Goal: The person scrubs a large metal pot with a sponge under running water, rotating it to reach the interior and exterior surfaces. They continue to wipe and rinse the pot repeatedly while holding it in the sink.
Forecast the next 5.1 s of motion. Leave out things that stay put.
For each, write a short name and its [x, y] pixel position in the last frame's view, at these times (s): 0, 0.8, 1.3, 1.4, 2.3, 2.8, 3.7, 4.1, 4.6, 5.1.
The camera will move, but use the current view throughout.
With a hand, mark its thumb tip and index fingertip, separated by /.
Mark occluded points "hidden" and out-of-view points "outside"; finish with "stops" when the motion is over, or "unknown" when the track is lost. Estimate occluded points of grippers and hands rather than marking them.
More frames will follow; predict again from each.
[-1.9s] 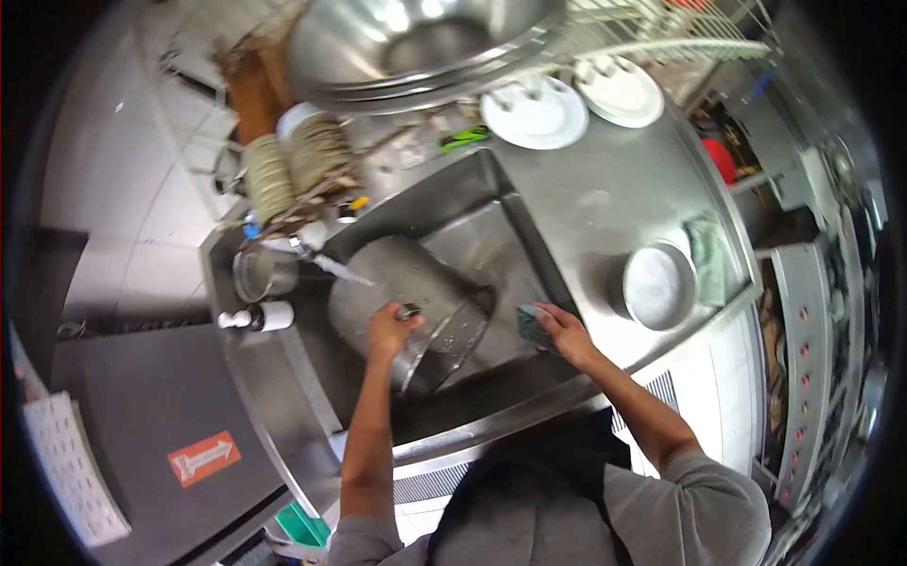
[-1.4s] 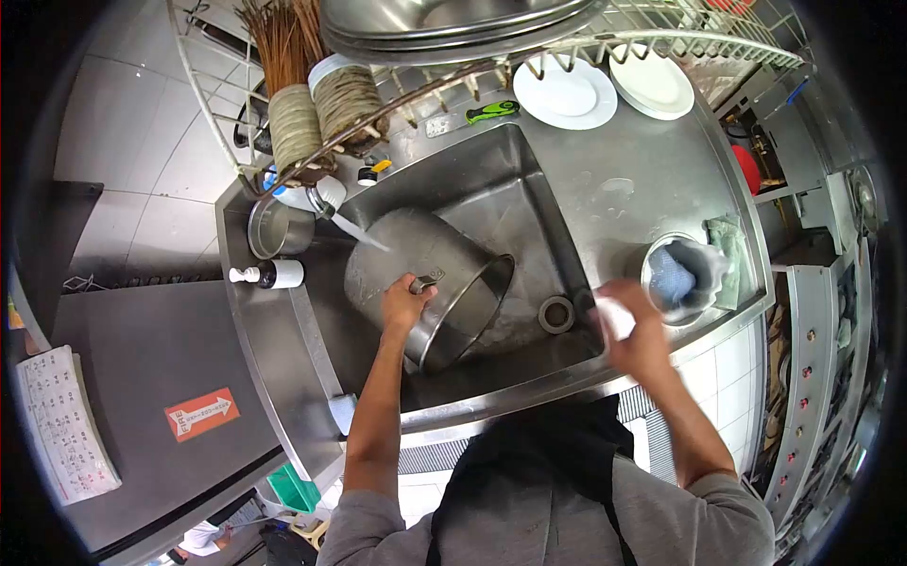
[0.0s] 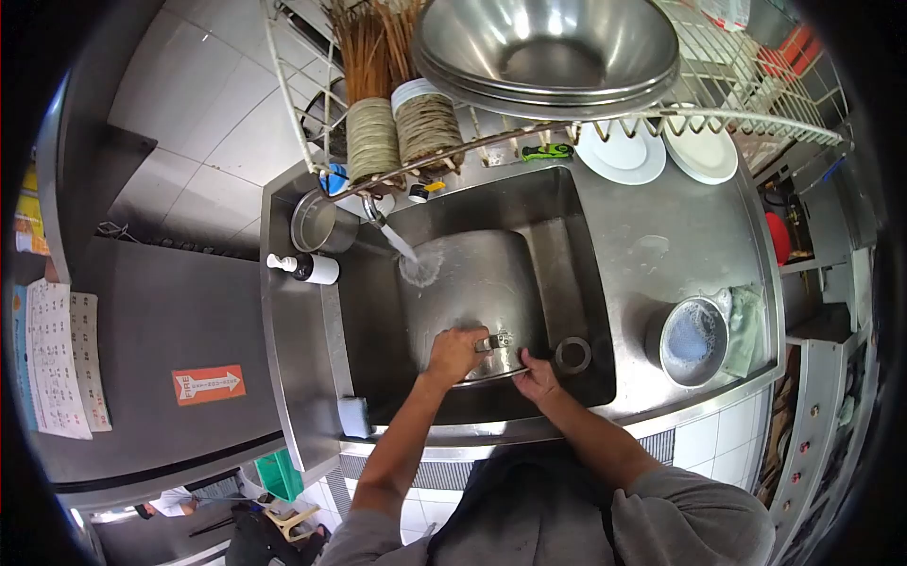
large stainless steel pot: [471, 300] [461, 293] [444, 305] [432, 301] [461, 299] [467, 301] [453, 305] [454, 297] stops
light blue scrubbing sponge: [689, 338] [689, 338] [689, 338] [689, 338] hidden hidden [397, 307] [464, 273] [488, 241] [475, 256]
yellow faucet lever: [435, 185] [435, 185] [445, 203] stops
left hand: [492, 350]/[485, 340] [460, 347]/[462, 346] [443, 365]/[451, 357] [432, 352]/[437, 340] [415, 322]/[415, 321] [422, 329]/[421, 323] [406, 326]/[421, 329] stops
right hand: [526, 349]/[516, 344] [469, 354]/[473, 358] [440, 234]/[452, 224] [437, 242]/[446, 235] [686, 333]/[699, 312] [674, 322]/[676, 323] [398, 306]/[395, 289] [463, 278]/[469, 260] [483, 254]/[486, 250] [478, 257]/[480, 248]

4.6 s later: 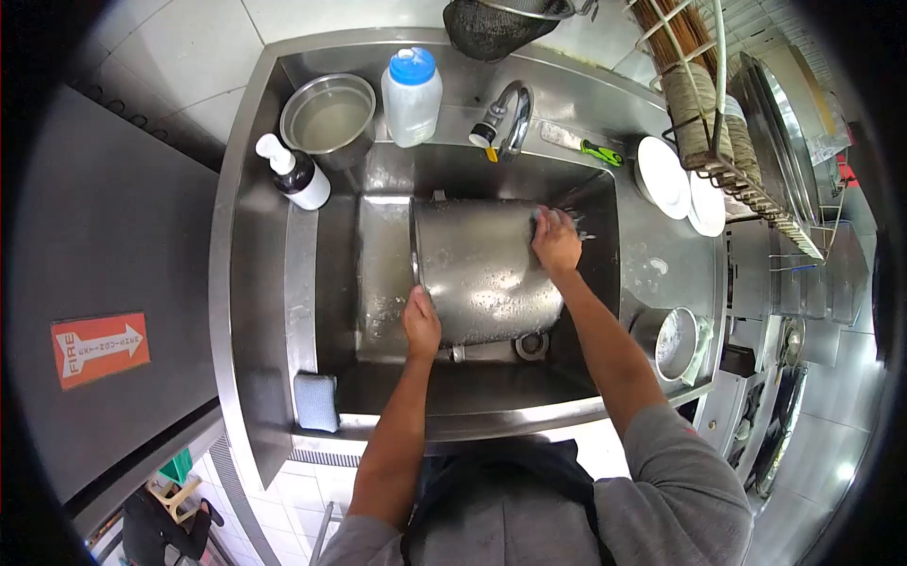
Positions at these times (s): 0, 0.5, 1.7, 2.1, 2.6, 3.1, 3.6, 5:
large stainless steel pot: [489, 272] [483, 270] [487, 271] [490, 277] [496, 271] [493, 259] [497, 259] [495, 251]
light blue scrubbing sponge: [540, 216] [528, 228] [514, 216] [521, 214] [550, 269] [558, 232] [501, 208] [453, 250]
left hand: [418, 289]/[425, 300] [419, 284]/[425, 292] [429, 258]/[429, 268] [437, 279]/[434, 291] [442, 262]/[438, 271] [443, 258]/[441, 269] [457, 296]/[451, 304] [435, 274]/[447, 289]
right hand: [524, 228]/[524, 224] [524, 229]/[526, 220] [510, 218]/[513, 208] [518, 214]/[524, 208] [547, 273]/[553, 251] [559, 239]/[564, 218] [503, 219]/[508, 194] [457, 274]/[452, 244]

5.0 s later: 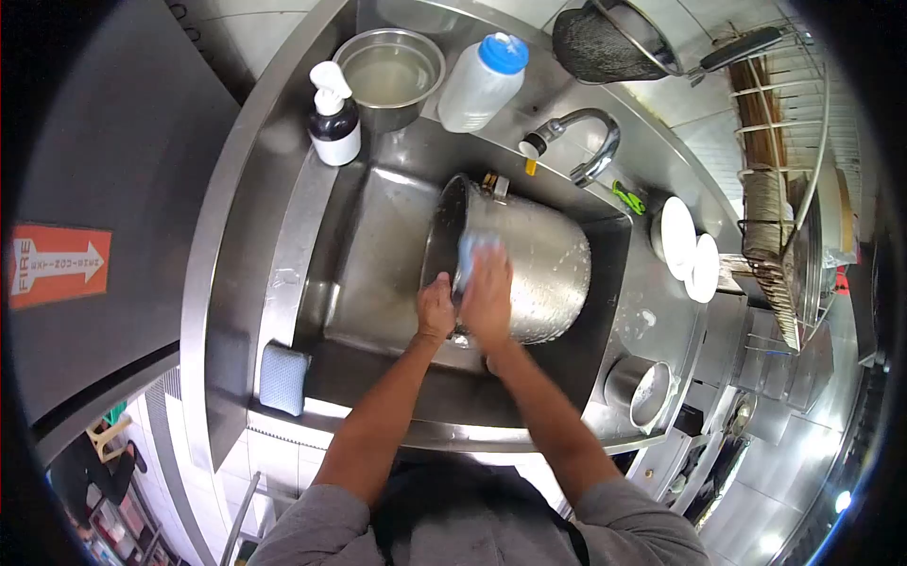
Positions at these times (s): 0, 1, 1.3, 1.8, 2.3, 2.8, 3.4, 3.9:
large stainless steel pot: [510, 265] [524, 270] [518, 268] [518, 270] [522, 273] [521, 275] [482, 303] [501, 314]
light blue scrubbing sponge: [476, 253] [484, 237] [482, 270] [575, 244] [557, 272] [491, 288] [645, 385] hidden
left hand: [444, 271]/[448, 289] [472, 262]/[461, 271] [466, 292]/[459, 296] [464, 294]/[455, 300] [465, 286]/[455, 290] [457, 305]/[448, 306] [411, 316]/[398, 315] [439, 331]/[423, 326]
right hand: [468, 278]/[472, 246] [479, 260]/[488, 233] [474, 273]/[484, 247] [569, 250]/[586, 240] [552, 272]/[568, 262] [494, 304]/[498, 282] [650, 380]/[657, 376] [627, 355]/[638, 346]

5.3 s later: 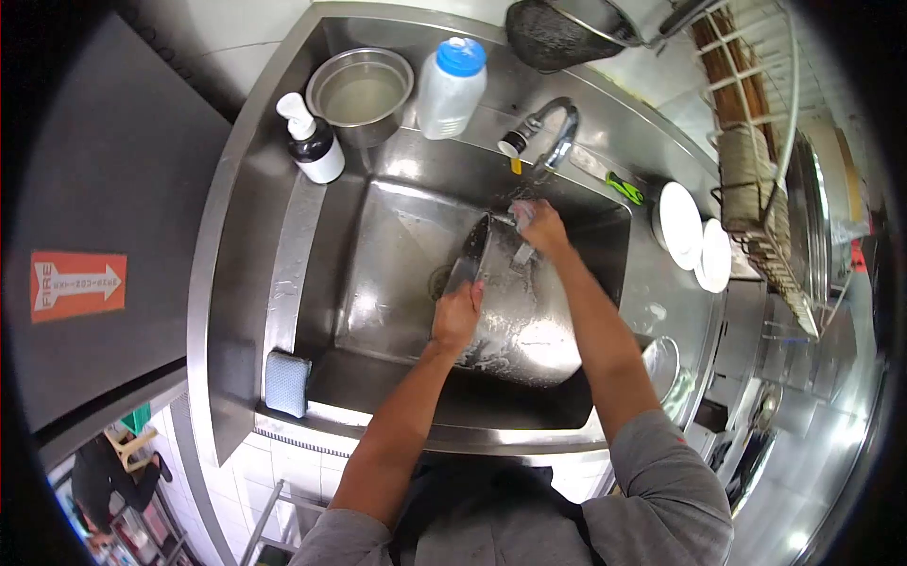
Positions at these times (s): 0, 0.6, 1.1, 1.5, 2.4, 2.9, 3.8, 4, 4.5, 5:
large stainless steel pot: [520, 304] [531, 304] [541, 308] [531, 305] [536, 302] [534, 303] [534, 305] [536, 308] [530, 304] [530, 298]
light blue scrubbing sponge: [522, 212] [491, 226] [510, 264] [527, 300] [531, 223] [549, 287] [542, 284] [501, 247] [492, 210] [509, 224]
left hand: [478, 282]/[467, 294] [472, 296]/[472, 297] [474, 296]/[473, 303] [469, 308]/[465, 303] [480, 293]/[475, 302] [476, 294]/[471, 302] stops
right hand: [522, 211]/[518, 203] [496, 248]/[502, 225] [492, 239]/[495, 219] [528, 320]/[533, 289] [533, 232]/[543, 217] [549, 289]/[568, 274] [537, 289]/[556, 277] [499, 260]/[503, 243] [498, 217]/[500, 210] [510, 234]/[511, 208]

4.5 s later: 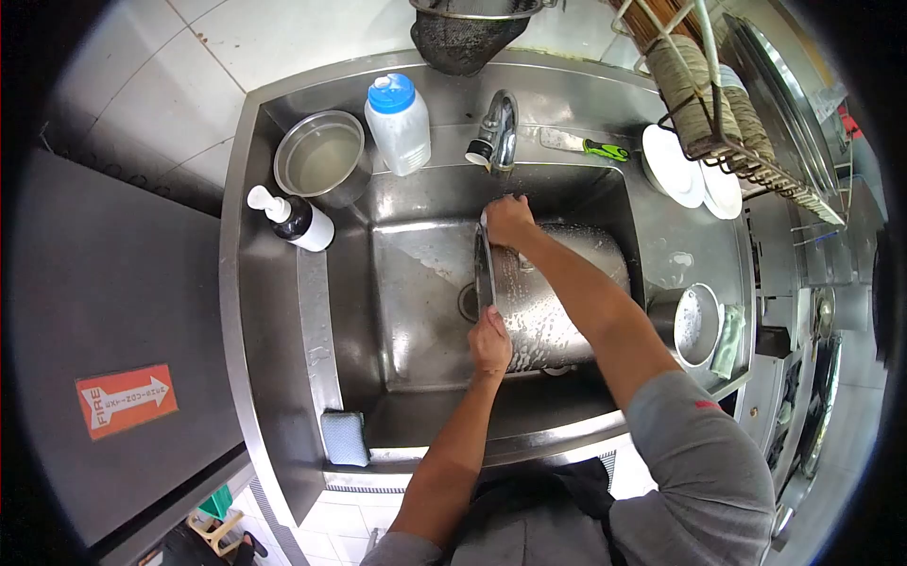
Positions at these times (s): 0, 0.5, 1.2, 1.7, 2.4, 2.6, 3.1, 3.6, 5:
large stainless steel pot: [550, 297] [548, 291] [536, 285] [539, 275] [522, 277] [522, 283] [515, 293] [516, 287] [513, 285]
light blue scrubbing sponge: [486, 219] [504, 228] [518, 208] [508, 196] [501, 224] [491, 218] [522, 236] [531, 289] [554, 287]
left hand: [495, 306]/[496, 314] [494, 310]/[497, 317] [494, 312]/[497, 320] [498, 269]/[490, 280] [480, 307]/[474, 318] [490, 323]/[482, 333] [483, 285]/[478, 299] [482, 279]/[477, 293] [484, 293]/[476, 303]
right hand: [494, 224]/[494, 217] [508, 237]/[499, 213] [517, 205]/[508, 197] [501, 200]/[503, 187] [490, 231]/[493, 211] [487, 227]/[484, 208] [514, 247]/[516, 227] [537, 311]/[533, 272] [566, 309]/[556, 273]

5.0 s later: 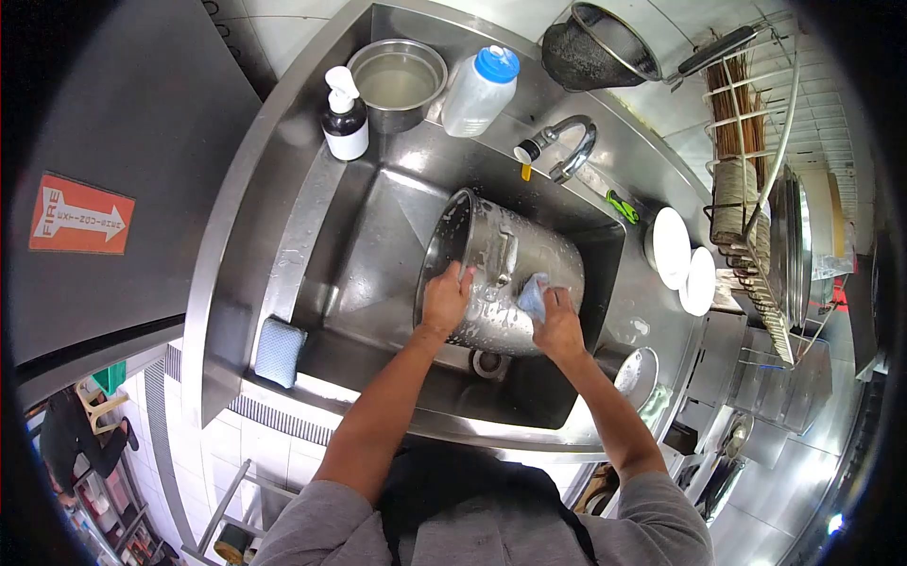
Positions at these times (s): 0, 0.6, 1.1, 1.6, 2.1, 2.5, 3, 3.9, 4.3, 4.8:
large stainless steel pot: [500, 276] [496, 288] [493, 295] [489, 298] [484, 298] [490, 294] [488, 286] [485, 273] [487, 279] [487, 282]
light blue scrubbing sponge: [534, 294] [477, 288] [480, 271] [471, 320] [553, 263] [523, 300] [539, 289] [530, 270] [502, 281] [499, 283]
left hand: [473, 271]/[459, 277] [472, 317]/[455, 313] [466, 323]/[456, 313] [464, 323]/[449, 320] [461, 318]/[446, 318] [462, 316]/[448, 317] [472, 298]/[455, 302] [473, 279]/[457, 286] [470, 296]/[458, 296] [468, 299]/[454, 305]
right hand: [535, 318]/[542, 284] [492, 291]/[484, 275] [487, 277]/[477, 266] [476, 323]/[469, 326] [543, 275]/[552, 255] [515, 315]/[526, 293] [534, 307]/[553, 284] [530, 292]/[521, 274] [531, 303]/[518, 295] [525, 307]/[513, 294]

